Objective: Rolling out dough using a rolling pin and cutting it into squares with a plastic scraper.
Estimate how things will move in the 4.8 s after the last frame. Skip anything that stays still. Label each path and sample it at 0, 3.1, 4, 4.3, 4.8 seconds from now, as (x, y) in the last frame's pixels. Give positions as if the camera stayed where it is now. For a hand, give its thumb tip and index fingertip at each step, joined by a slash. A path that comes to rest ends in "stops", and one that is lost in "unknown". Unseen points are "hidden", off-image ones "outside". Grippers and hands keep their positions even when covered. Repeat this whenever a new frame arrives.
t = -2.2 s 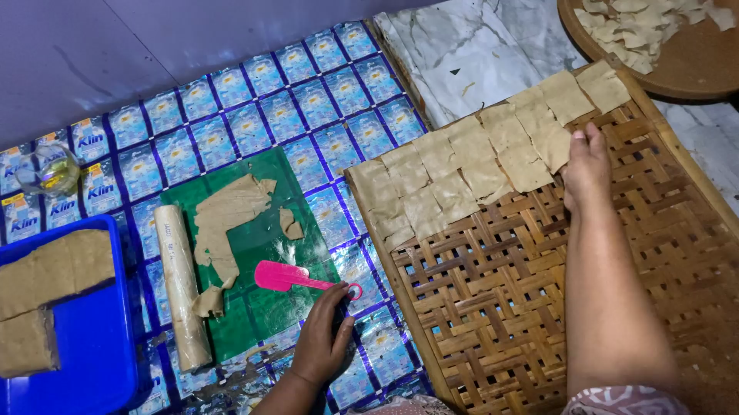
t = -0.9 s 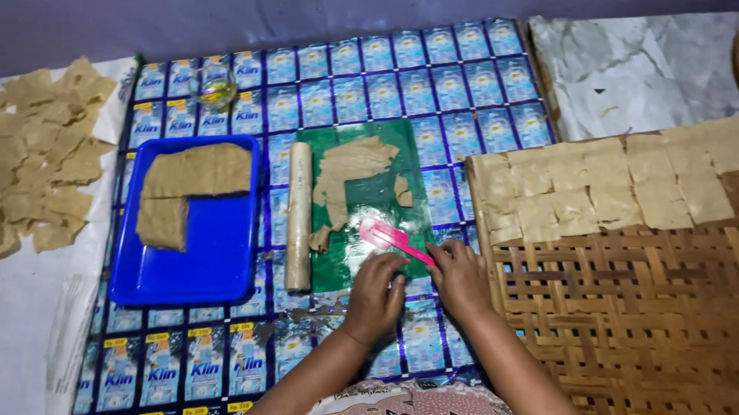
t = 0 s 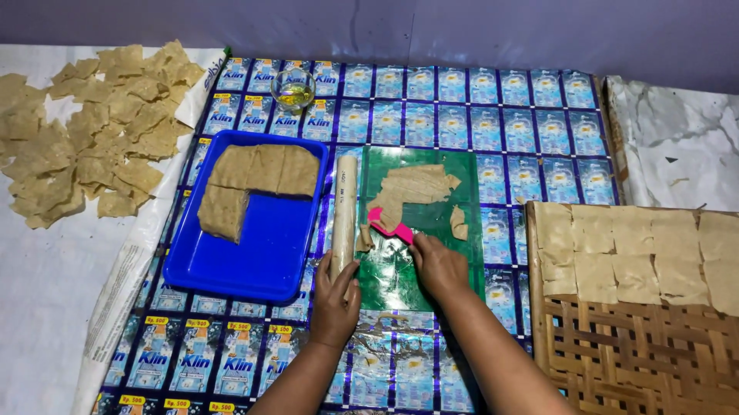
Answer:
pink plastic scraper: (400, 231) (595, 209) (383, 228) (427, 168) (438, 131)
thin sheet of dough: (411, 189) (416, 166) stops
small crumpled dough scrap: (365, 239) (365, 239) (363, 209) (401, 181) (401, 181)
left hand: (350, 276)/(354, 254) (412, 371)/(426, 161) (349, 259)/(332, 220) (359, 255)/(353, 216) (383, 220)/(375, 184)
right hand: (440, 269)/(440, 270) (576, 251)/(571, 240) (389, 270)/(394, 267) (426, 226)/(432, 220) (435, 206)/(443, 195)

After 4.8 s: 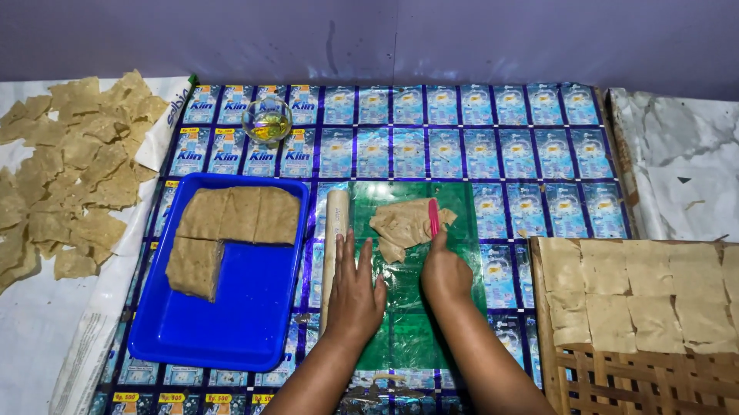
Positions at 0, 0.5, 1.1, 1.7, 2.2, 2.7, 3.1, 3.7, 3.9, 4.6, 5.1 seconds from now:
cream rolling pin: (335, 259) (335, 259) (335, 259) (335, 259) (335, 259) (335, 259) (335, 259) (335, 259) (335, 259) (334, 263) (351, 300)
pink plastic scraper: (434, 224) (477, 225) (436, 238) (439, 243) (435, 242) (397, 254) (389, 252) (470, 228) (456, 200) (505, 236) (500, 238)
thin sheet of dough: (410, 222) (412, 227) (417, 236) (413, 244) stops
small dough end piece: hidden hidden hidden hidden hidden (458, 241) (458, 241) (458, 236) (441, 217) (418, 232) (418, 232)
small dough end piece: hidden hidden hidden hidden hidden hidden hidden (391, 204) (410, 199) (409, 226) (409, 226)
left hand: (378, 280)/(367, 242) (375, 255)/(380, 225) (385, 250)/(398, 246) (370, 272)/(375, 251) (392, 261)/(385, 227) (390, 264)/(381, 229) (385, 269)/(378, 231) (396, 216)/(388, 193) (415, 218)/(410, 190) (353, 266)/(326, 223) (353, 319)/(359, 270)
right hand: (435, 254)/(443, 241) (485, 233)/(486, 233) (465, 249)/(454, 242) (445, 277)/(445, 244) (443, 276)/(445, 248) (404, 287)/(406, 254) (401, 285)/(398, 251) (452, 250)/(468, 237) (444, 229)/(448, 221) (500, 271)/(514, 250) (470, 271)/(466, 248)

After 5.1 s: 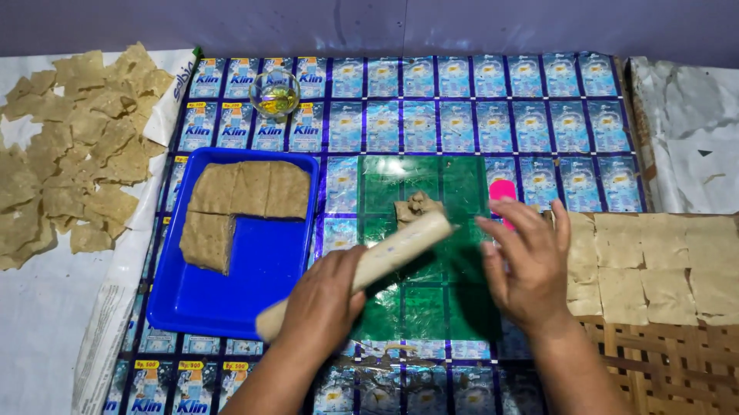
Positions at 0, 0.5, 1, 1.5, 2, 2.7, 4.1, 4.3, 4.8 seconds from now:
cream rolling pin: (358, 273) (415, 209) (417, 216) (417, 230) (418, 237) (417, 223) (415, 316) (411, 326) (407, 263)
left hand: (359, 294)/(365, 246) (413, 216)/(389, 198) (401, 199)/(386, 201) (391, 209)/(381, 215) (392, 226)/(388, 199) (389, 197)/(384, 163) (391, 301)/(385, 264) (391, 315)/(386, 277) (385, 236)/(382, 207)
right hand: (477, 246)/(474, 223) (451, 188)/(466, 204) (448, 198)/(459, 211) (451, 210)/(460, 222) (450, 226)/(457, 197) (442, 195)/(456, 167) (448, 293)/(463, 255) (447, 311)/(463, 272) (441, 231)/(456, 204)

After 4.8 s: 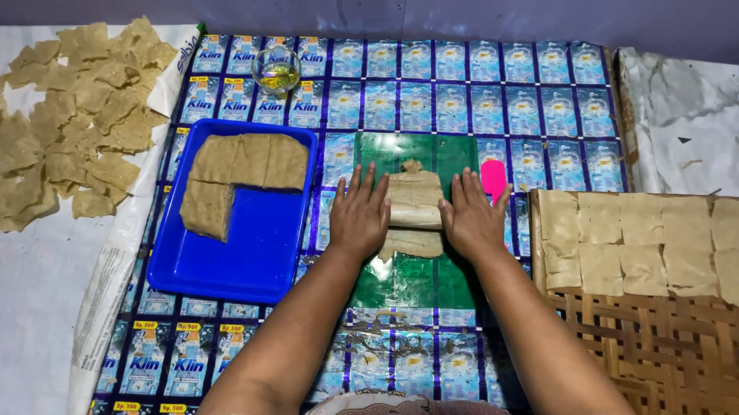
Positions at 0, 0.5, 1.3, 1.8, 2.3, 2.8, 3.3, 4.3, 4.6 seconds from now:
cream rolling pin: (412, 216) (412, 195) (410, 231) (405, 256) (410, 218) (411, 192) (412, 222) (401, 215) (360, 207)
left hand: (389, 202)/(386, 175) (380, 154)/(373, 123) (379, 235)/(376, 204) (375, 292)/(368, 257) (383, 209)/(378, 177) (381, 164)/(372, 132) (383, 232)/(378, 202) (379, 244)/(365, 219) (361, 252)/(338, 221)
right hand: (442, 201)/(456, 177) (440, 151)/(453, 125) (435, 237)/(448, 201) (444, 290)/(457, 252) (436, 208)/(453, 177) (441, 153)/(453, 125) (440, 226)/(456, 191) (488, 216)/(499, 200) (496, 223)/(507, 207)

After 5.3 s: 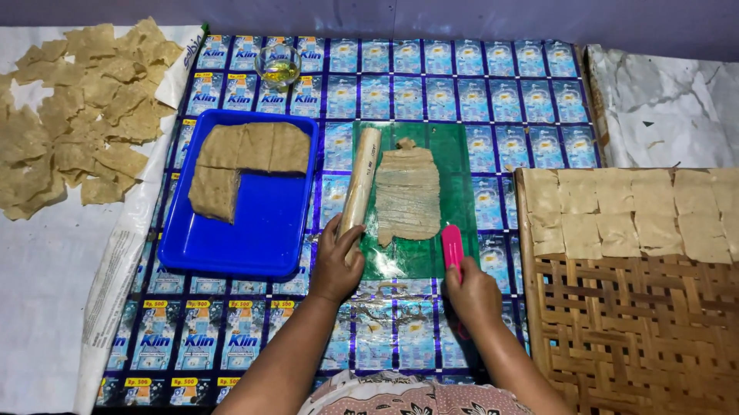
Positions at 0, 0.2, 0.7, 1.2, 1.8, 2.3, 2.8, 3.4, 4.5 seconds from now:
pink plastic scraper: (454, 254) (441, 254) (436, 250) (436, 230) (435, 206) (434, 181) (414, 225) (403, 242) (402, 189)
right hand: (452, 269)/(459, 274) (439, 271)/(447, 275) (433, 268)/(440, 268) (433, 249)/(440, 248) (434, 223)/(441, 224) (433, 197)/(440, 198) (413, 245)/(421, 245) (402, 264)/(411, 258) (402, 207)/(409, 208)

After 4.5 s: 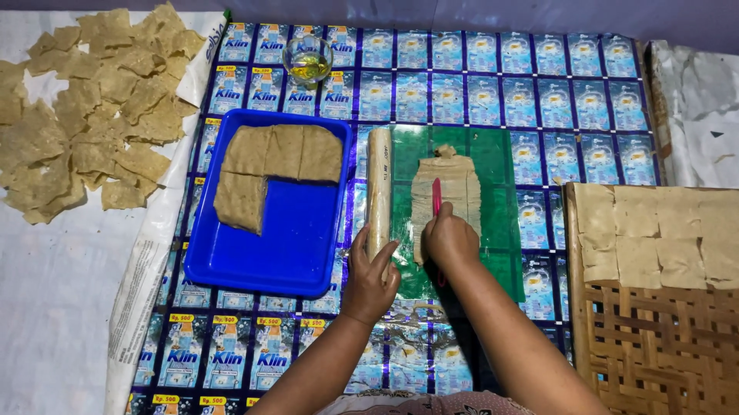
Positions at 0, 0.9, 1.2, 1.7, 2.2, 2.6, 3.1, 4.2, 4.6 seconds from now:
pink plastic scraper: (436, 201) (505, 183) (497, 183) (472, 184) (454, 184) (481, 221) (483, 231) (505, 238) (506, 242)
right hand: (435, 220)/(443, 220) (522, 185)/(523, 189) (512, 184)/(515, 188) (488, 187)/(490, 189) (467, 191)/(467, 190) (499, 226)/(499, 227) (503, 236)/(503, 236) (520, 260)/(512, 237) (518, 260)/(515, 250)

